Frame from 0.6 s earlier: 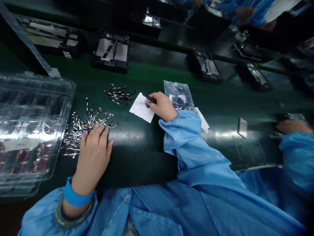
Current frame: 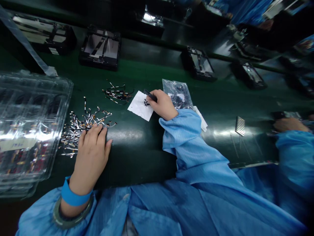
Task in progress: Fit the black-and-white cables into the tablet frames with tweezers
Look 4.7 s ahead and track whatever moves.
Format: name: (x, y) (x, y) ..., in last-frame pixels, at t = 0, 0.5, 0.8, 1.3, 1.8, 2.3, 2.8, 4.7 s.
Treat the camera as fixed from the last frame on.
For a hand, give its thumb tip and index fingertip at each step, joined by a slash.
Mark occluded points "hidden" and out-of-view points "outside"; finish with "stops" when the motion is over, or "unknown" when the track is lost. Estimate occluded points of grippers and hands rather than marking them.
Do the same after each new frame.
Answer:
black tweezers: (151, 96) (148, 97) (148, 98) (114, 118) (107, 116) (109, 127) (111, 131) hidden
left hand: (110, 140)/(107, 128) (110, 140)/(107, 128) (110, 140)/(107, 128) (110, 142)/(107, 129) (109, 141)/(107, 129) (109, 142)/(106, 130) (109, 142)/(107, 133) (97, 136)/(93, 122)
right hand: (148, 99)/(146, 99) (146, 103)/(145, 103) (146, 103)/(146, 103) (110, 120)/(110, 120) (103, 119)/(104, 118) (111, 124)/(101, 121) (112, 125)/(103, 123) unknown

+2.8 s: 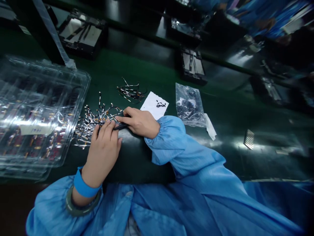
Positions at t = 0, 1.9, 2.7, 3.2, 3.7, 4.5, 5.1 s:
black tweezers: (122, 127) hidden (246, 129) (216, 126) (214, 124) (224, 128) (186, 133)
tablet frame with screen: hidden hidden (136, 167) (135, 156) (139, 157) (143, 159) (149, 164)
left hand: (120, 138)/(118, 129) (113, 131)/(109, 116) (119, 142)/(114, 134) (114, 131)/(107, 122) (129, 140)/(126, 129) (131, 141)/(130, 131) (162, 151)/(151, 148)

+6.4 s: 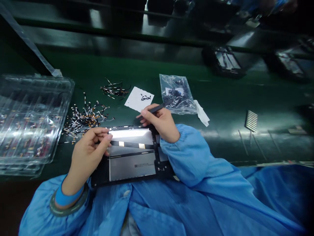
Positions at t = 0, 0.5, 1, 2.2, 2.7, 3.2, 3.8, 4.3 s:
black tweezers: (151, 111) (146, 118) (147, 114) (152, 121) (151, 121) (154, 118) (124, 156) (150, 137)
left hand: (112, 135)/(108, 133) (127, 140)/(127, 138) (122, 140)/(121, 142) outside outside unknown
right hand: (139, 112)/(141, 115) (132, 121)/(132, 120) (137, 113)/(135, 116) (136, 126)/(139, 126) (134, 126)/(137, 125) (140, 118)/(138, 124) (119, 143)/(110, 139) (137, 128)/(129, 129)

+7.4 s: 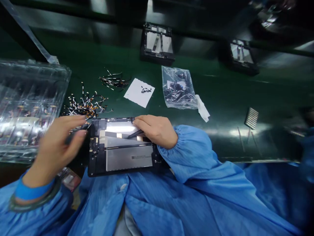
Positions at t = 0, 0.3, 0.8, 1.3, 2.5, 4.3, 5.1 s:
black tweezers: (134, 134) (135, 134) (135, 132) (143, 134) (145, 139) (185, 143) (218, 116)
tablet frame with screen: (125, 146) (126, 147) (127, 147) (128, 146) (129, 146) hidden (145, 149)
right hand: (138, 125)/(133, 123) (138, 123)/(133, 123) (140, 125)/(135, 123) (148, 126)/(142, 125) (151, 128)/(145, 124) (172, 150)/(159, 148) (209, 113)/(187, 126)

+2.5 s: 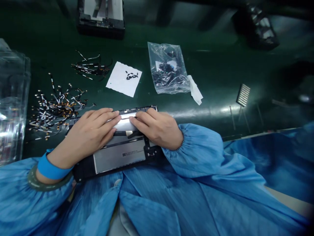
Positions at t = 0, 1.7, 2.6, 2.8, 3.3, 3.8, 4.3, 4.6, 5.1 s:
black tweezers: (135, 134) (178, 133) (212, 99) (191, 97) (145, 104) (141, 109) (135, 105) (131, 109) (131, 108)
tablet frame with screen: (118, 144) hidden (134, 147) (124, 145) (122, 147) stops
right hand: (139, 121)/(133, 118) (164, 143)/(151, 141) (201, 97)/(179, 114) (216, 72)/(186, 96) (125, 111)/(129, 109) (122, 113)/(126, 113) (124, 100)/(128, 111) (121, 101)/(124, 115) (121, 103)/(125, 114)

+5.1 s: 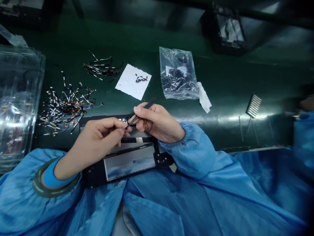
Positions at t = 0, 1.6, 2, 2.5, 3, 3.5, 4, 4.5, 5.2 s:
black tweezers: (141, 112) outside outside outside hidden (145, 97) (145, 104) (182, 97) (207, 113)
tablet frame with screen: (128, 149) hidden hidden hidden (117, 166) (127, 149) (128, 147) (129, 147) (128, 143)
right hand: (132, 107)/(134, 117) outside outside unknown

